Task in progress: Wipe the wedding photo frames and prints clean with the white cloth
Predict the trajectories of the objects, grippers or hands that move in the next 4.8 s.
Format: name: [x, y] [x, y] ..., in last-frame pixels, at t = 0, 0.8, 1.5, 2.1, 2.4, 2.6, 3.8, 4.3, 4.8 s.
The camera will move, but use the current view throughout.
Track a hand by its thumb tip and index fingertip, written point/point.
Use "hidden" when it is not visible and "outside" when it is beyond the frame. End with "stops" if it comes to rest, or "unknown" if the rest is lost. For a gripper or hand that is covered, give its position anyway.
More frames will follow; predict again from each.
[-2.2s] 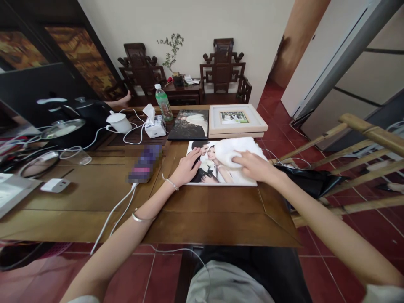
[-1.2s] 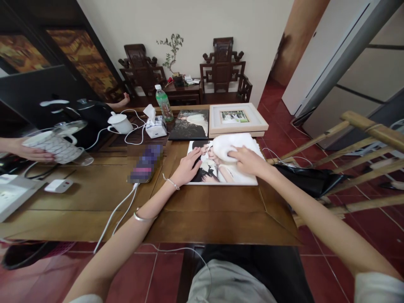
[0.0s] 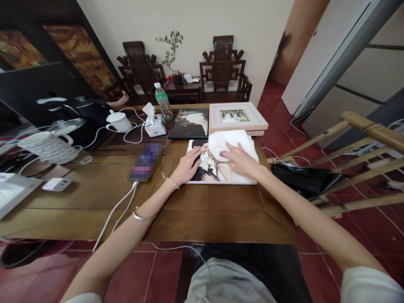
white fluffy cloth: [232, 146] [225, 142] [231, 166] [211, 172] [235, 167] [233, 146] [247, 172] [241, 150] [241, 165]
left hand: [201, 159]/[204, 150] [201, 159]/[205, 150] [201, 159]/[204, 150] [187, 152]/[193, 139] [203, 158]/[204, 148] [204, 160]/[207, 152] stops
right hand: [233, 160]/[220, 158] [220, 153]/[213, 151] [234, 182]/[218, 178] [212, 189]/[197, 191] [240, 185]/[222, 183] [226, 158]/[221, 158] [258, 191]/[240, 190] [247, 166]/[232, 164] [253, 182]/[235, 182]

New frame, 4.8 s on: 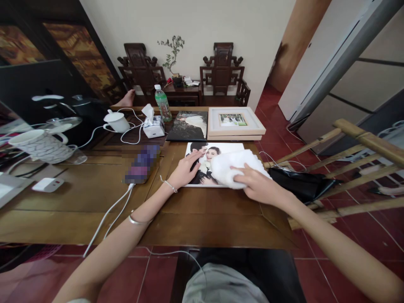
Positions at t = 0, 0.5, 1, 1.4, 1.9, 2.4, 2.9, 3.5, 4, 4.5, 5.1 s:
white fluffy cloth: [239, 168] [236, 149] [235, 170] [226, 145] [231, 186] [219, 144] [231, 187] [209, 157] [241, 162] [203, 143] [249, 176]
left hand: [201, 163]/[205, 154] [200, 163]/[205, 155] [199, 162]/[202, 153] [198, 162]/[202, 153] [198, 162]/[203, 153] [198, 162]/[202, 153] [198, 162]/[203, 153] [186, 152]/[190, 140] [202, 163]/[205, 154] stops
right hand: [250, 186]/[233, 186] [241, 163]/[227, 160] [239, 186]/[222, 184] [216, 159]/[214, 155] [239, 208]/[218, 207] [217, 157]/[207, 154] [241, 207]/[219, 208] [205, 177]/[193, 172] [249, 179]/[231, 178] [200, 150]/[191, 150] [259, 196]/[242, 195]

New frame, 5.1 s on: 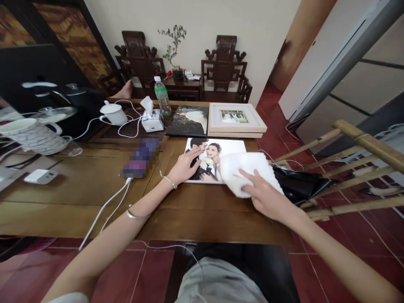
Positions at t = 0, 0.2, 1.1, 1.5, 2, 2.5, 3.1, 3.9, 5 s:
white fluffy cloth: [249, 173] [246, 178] [246, 180] [235, 152] [240, 171] [228, 146] [232, 182] [226, 177] [234, 170]
right hand: [258, 193]/[241, 192] [258, 198]/[240, 198] [258, 201]/[240, 201] [243, 166]/[228, 164] [248, 191]/[231, 190] [225, 158]/[217, 158] [237, 202]/[219, 202] [229, 195]/[211, 196] [242, 187]/[226, 187]

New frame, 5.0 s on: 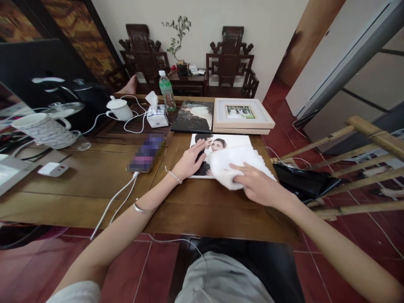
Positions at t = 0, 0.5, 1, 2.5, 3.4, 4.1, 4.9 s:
white fluffy cloth: [239, 167] [211, 136] [246, 138] [253, 178] [249, 177] [233, 140] [230, 141]
right hand: [248, 184]/[231, 184] [208, 143]/[200, 143] [251, 150]/[238, 148] [263, 199]/[244, 199] [259, 198]/[240, 199] [228, 154]/[219, 152] [225, 152]/[217, 151]

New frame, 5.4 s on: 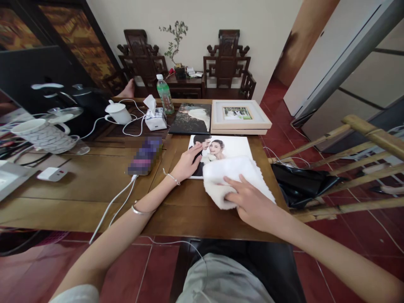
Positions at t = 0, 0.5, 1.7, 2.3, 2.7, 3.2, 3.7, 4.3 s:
white fluffy cloth: [235, 181] [231, 145] [230, 147] [239, 127] [252, 169] [254, 141] [244, 154] [241, 152]
white wedding portrait print with yellow stand: [222, 157] [221, 158] [222, 157] [220, 129] [239, 138] [221, 157] stops
left hand: [203, 155]/[207, 147] [201, 152]/[204, 142] [201, 151]/[203, 143] [186, 142]/[185, 135] [198, 148]/[202, 145] [189, 146]/[194, 148] [192, 146]/[197, 148] [200, 157]/[193, 150]
right hand: [243, 201]/[222, 200] [225, 157]/[214, 153] [224, 162]/[214, 158] [234, 156]/[235, 155] [268, 136]/[277, 127] [261, 159]/[247, 154] [244, 169]/[228, 164] [240, 167]/[224, 162]

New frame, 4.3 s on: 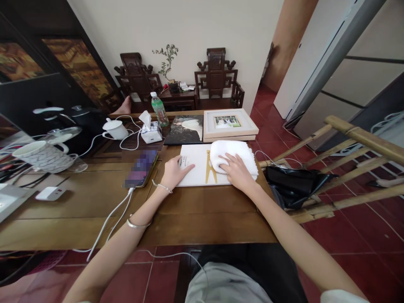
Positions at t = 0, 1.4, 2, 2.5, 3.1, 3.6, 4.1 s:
white fluffy cloth: [233, 157] [238, 156] [246, 178] [239, 157] [229, 153] [224, 182] [217, 151]
left hand: [195, 165]/[187, 159] [195, 166]/[195, 157] stops
right hand: [232, 172]/[218, 168] [242, 171]/[228, 168] [253, 197]/[236, 197] [242, 171]/[229, 169] [228, 166]/[215, 160] [222, 200]/[208, 200] [215, 164]/[202, 162]

